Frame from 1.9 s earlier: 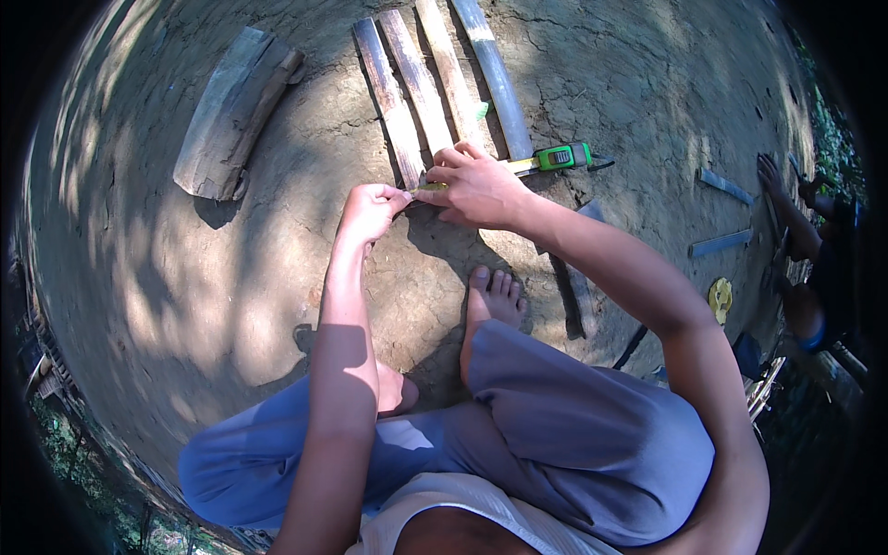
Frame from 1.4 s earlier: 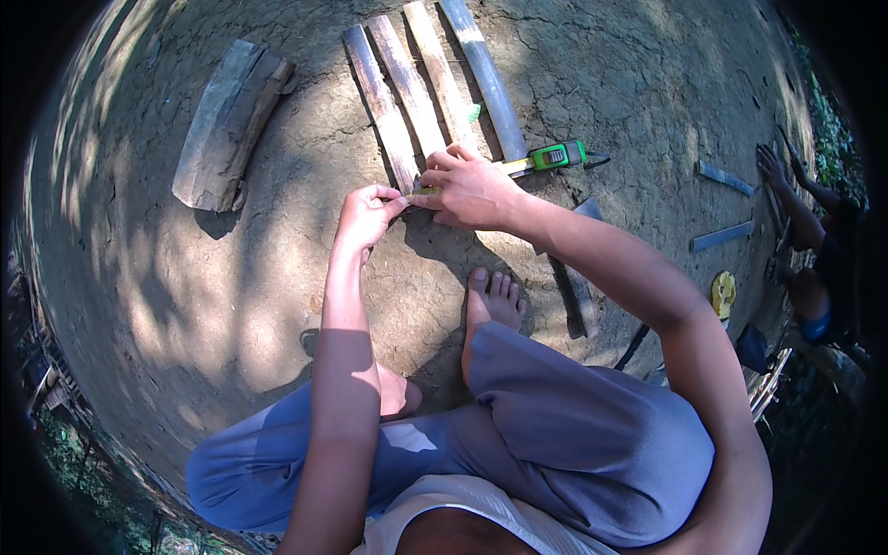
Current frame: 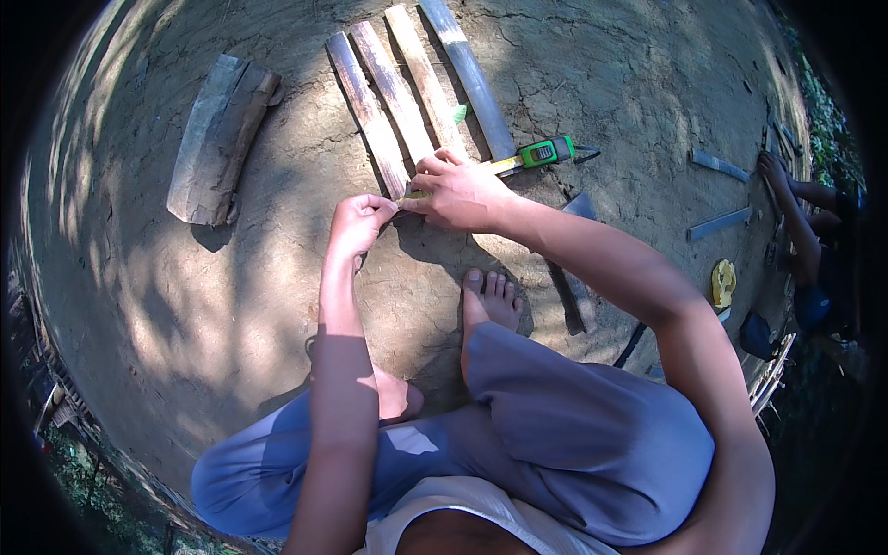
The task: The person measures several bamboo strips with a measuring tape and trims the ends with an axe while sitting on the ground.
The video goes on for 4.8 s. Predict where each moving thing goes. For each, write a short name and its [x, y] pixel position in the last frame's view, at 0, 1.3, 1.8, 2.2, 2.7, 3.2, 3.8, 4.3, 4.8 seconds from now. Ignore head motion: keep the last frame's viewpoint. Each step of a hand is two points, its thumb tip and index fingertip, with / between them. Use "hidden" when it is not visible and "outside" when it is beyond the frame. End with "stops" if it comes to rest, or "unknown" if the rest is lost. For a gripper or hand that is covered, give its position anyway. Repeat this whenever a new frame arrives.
axe with wooden handle: [574, 282] [574, 282] [574, 282] [574, 282] [574, 282] [574, 282] [574, 282] [574, 282] [567, 259]
left hand: [394, 208]/[393, 209] [390, 211]/[388, 214] [356, 211]/[366, 193] [360, 206]/[366, 197] [394, 196]/[390, 189] [397, 204]/[393, 199] [399, 206]/[394, 199] [400, 205]/[402, 198] [405, 201]/[396, 196]
right hand: [432, 220]/[405, 204] [443, 222]/[414, 197] [439, 226]/[413, 197] [437, 224]/[418, 196] [429, 204]/[414, 195] [430, 206]/[411, 198] [426, 202]/[423, 193] [429, 191]/[420, 181] [564, 284]/[585, 259]

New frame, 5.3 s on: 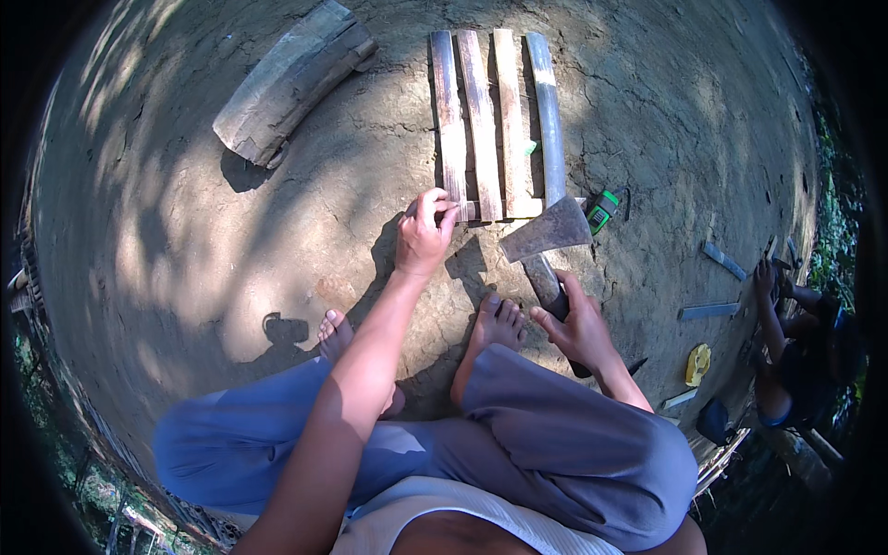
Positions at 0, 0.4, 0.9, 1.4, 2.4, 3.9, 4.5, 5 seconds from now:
green tape measure: [601, 212] [601, 212] [601, 212] [601, 212] [601, 212] [601, 212] [601, 212] [571, 254]
axe with wooden handle: [545, 277] [493, 225] [492, 226] [488, 204] [500, 217] [495, 228] [575, 317] [575, 317]
left hand: [454, 209]/[442, 192] [453, 211]/[438, 194] [453, 211]/[438, 196] [456, 212]/[444, 200] [450, 219]/[446, 180] [453, 220]/[454, 179] [461, 225]/[466, 195] [545, 247]/[538, 249]
right hand: [537, 313]/[552, 278] [506, 256]/[504, 212] [506, 254]/[503, 208] [508, 232]/[500, 192] [509, 248]/[514, 201] [510, 261]/[509, 218] [607, 266]/[620, 244] [568, 267]/[582, 238]

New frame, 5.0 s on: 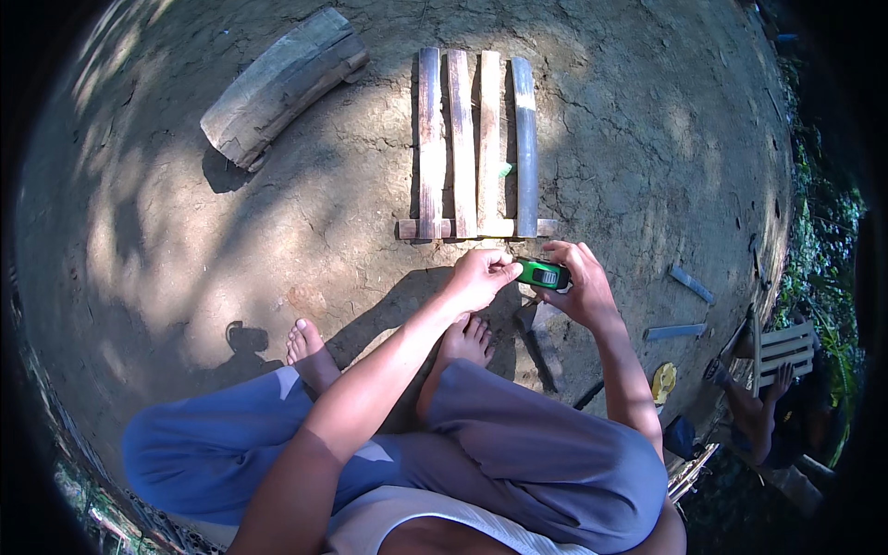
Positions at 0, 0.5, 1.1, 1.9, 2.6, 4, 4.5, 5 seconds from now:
green tape measure: [542, 275] [577, 238] [575, 228] [559, 227] [610, 259] [611, 278] stops
left hand: [518, 267]/[511, 268] [398, 215]/[398, 220] [416, 218]/[411, 223] [413, 218]/[408, 223] [440, 203]/[429, 210] [465, 174]/[454, 175] [465, 172]/[436, 168] [379, 128]/[368, 142]
right hand: [539, 287]/[555, 259] [575, 250]/[588, 228] [575, 241]/[582, 217] [560, 239]/[567, 215] [595, 264]/[618, 253] [489, 199]/[495, 194] [488, 193]/[491, 188] [533, 316]/[538, 307]

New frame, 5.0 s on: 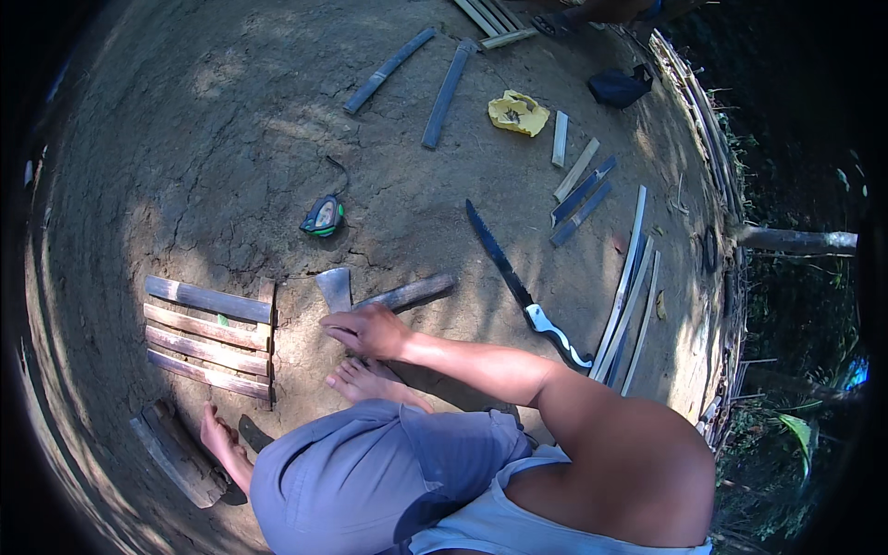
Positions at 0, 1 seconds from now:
long blue-grey bamboo strip: [447, 93] [433, 135]
left hand: [204, 401]/[215, 406] [247, 350]/[258, 356]
right hand: [332, 332]/[328, 320] [420, 180]/[414, 187]

